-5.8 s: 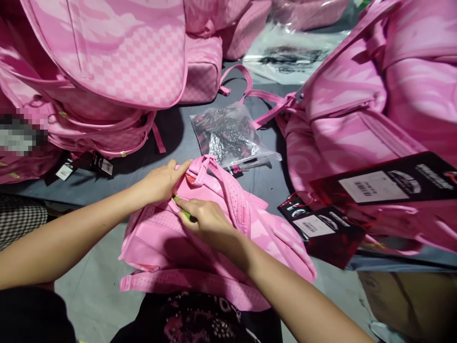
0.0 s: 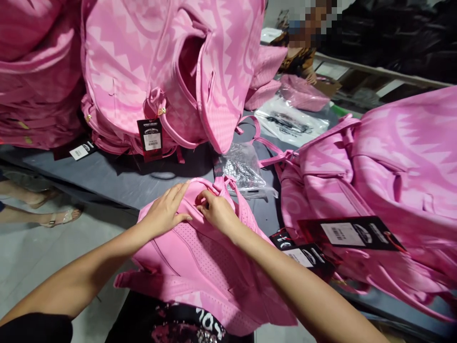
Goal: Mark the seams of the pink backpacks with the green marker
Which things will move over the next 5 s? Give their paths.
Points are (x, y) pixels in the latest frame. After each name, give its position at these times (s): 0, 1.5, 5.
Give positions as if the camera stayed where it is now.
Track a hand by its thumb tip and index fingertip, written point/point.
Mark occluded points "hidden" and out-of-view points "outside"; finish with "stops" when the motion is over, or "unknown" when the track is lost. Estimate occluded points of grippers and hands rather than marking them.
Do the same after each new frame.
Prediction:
pink patterned backpack: (207, 257) (232, 279) hidden
pink patterned backpack: (214, 71) (214, 71) outside
left hand: (191, 217)/(190, 181) (186, 214)/(178, 186) (360, 135)/(331, 135)
right hand: (199, 206)/(195, 202) (237, 227)/(231, 229) outside

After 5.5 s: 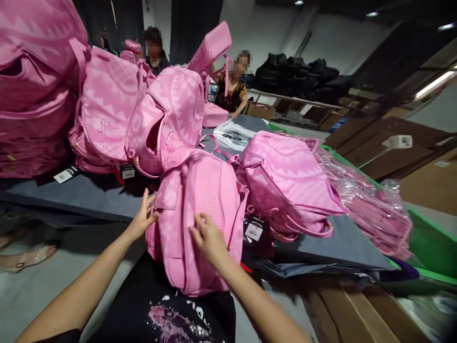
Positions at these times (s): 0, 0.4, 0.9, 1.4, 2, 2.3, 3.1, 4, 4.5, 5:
pink patterned backpack: (200, 219) (202, 219) (181, 220) (178, 211) (182, 203) (186, 199) (192, 189) (205, 193) (194, 194) (196, 193)
green marker: hidden hidden hidden hidden hidden hidden (244, 186) (246, 214) (253, 220) (248, 220)
left hand: (162, 211)/(150, 191) (173, 216)/(165, 204) (154, 201)/(147, 198) (216, 213)/(219, 208) (220, 205)/(213, 191) (219, 214)/(217, 207) (214, 209)/(216, 205) (240, 224)/(236, 220) (229, 210)/(225, 200) (228, 207)/(224, 207)
right hand: (193, 225)/(191, 213) (205, 228)/(203, 217) (224, 219)/(233, 217) (214, 218)/(222, 223) (218, 218)/(221, 221) (225, 215)/(225, 214) (218, 175)/(214, 178) (258, 199)/(254, 195) (245, 209)/(242, 210) (237, 212)/(234, 215)

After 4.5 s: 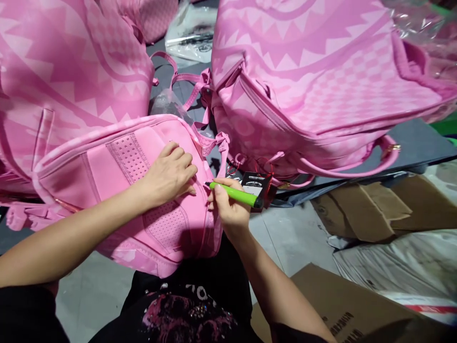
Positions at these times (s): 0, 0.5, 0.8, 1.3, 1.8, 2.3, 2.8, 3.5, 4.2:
pink patterned backpack: (132, 193) (131, 193) (130, 192) (127, 217) outside (122, 274) (134, 290) (149, 265) (145, 254)
green marker: (234, 194) (229, 193) (227, 195) (235, 203) (188, 227) (133, 256) (118, 295) (160, 257) (157, 227)
left hand: (199, 187)/(188, 174) (194, 186)/(188, 188) (195, 187)/(188, 188) (178, 187)/(174, 189) (131, 314)/(107, 289) (103, 251)/(96, 243) (111, 232)/(99, 193) (144, 212)/(141, 178) (140, 205)/(137, 168)
right hand: (217, 184)/(216, 181) (211, 186)/(207, 192) (210, 189)/(206, 194) (210, 197)/(205, 187) unknown

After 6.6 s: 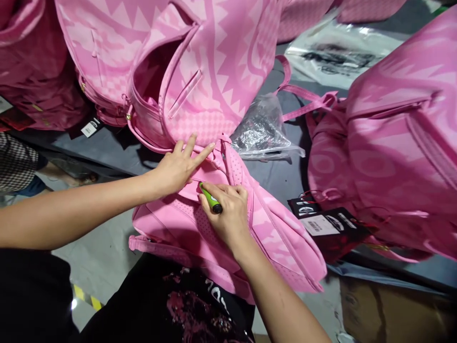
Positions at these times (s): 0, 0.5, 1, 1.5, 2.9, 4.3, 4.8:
pink patterned backpack: (221, 224) (222, 221) (213, 215) (210, 214) (207, 211) (217, 217) (211, 221)
green marker: (210, 198) (207, 198) (200, 193) (195, 191) (200, 193) (283, 156) (312, 168)
left hand: (189, 176)/(213, 145) (183, 178)/(209, 144) (185, 178)/(202, 143) (182, 174)/(204, 144) (183, 167)/(204, 142) stops
right hand: (202, 194)/(200, 188) (197, 193)/(195, 186) (189, 190)/(187, 182) (189, 190)/(188, 183) (191, 190)/(189, 183) (284, 156)/(281, 153) (288, 164)/(286, 161)

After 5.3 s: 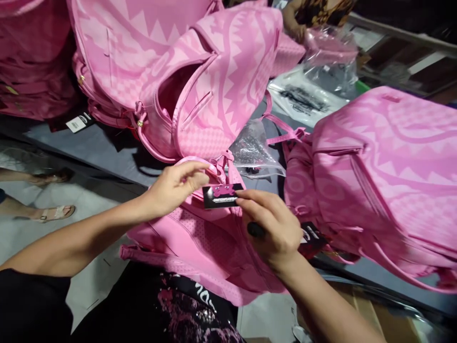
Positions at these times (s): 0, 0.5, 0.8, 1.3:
green marker: (256, 230) (245, 196) (199, 198) (185, 194)
small black and pink card: (222, 195) (219, 183) (193, 194) hidden
left hand: (209, 181)/(213, 174) (184, 185)/(181, 170) (173, 199)/(164, 175) (171, 197)/(166, 177)
right hand: (245, 210)/(232, 206) (230, 188)/(222, 185) (204, 196)/(199, 197) (184, 199)/(189, 201)

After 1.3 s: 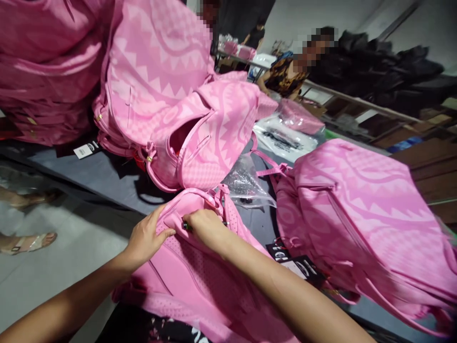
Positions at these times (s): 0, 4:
pink patterned backpack: (207, 133) (206, 258)
green marker: (186, 225) outside
left hand: (171, 227)/(167, 206) (166, 240)/(158, 241)
right hand: (184, 230)/(189, 232) outside

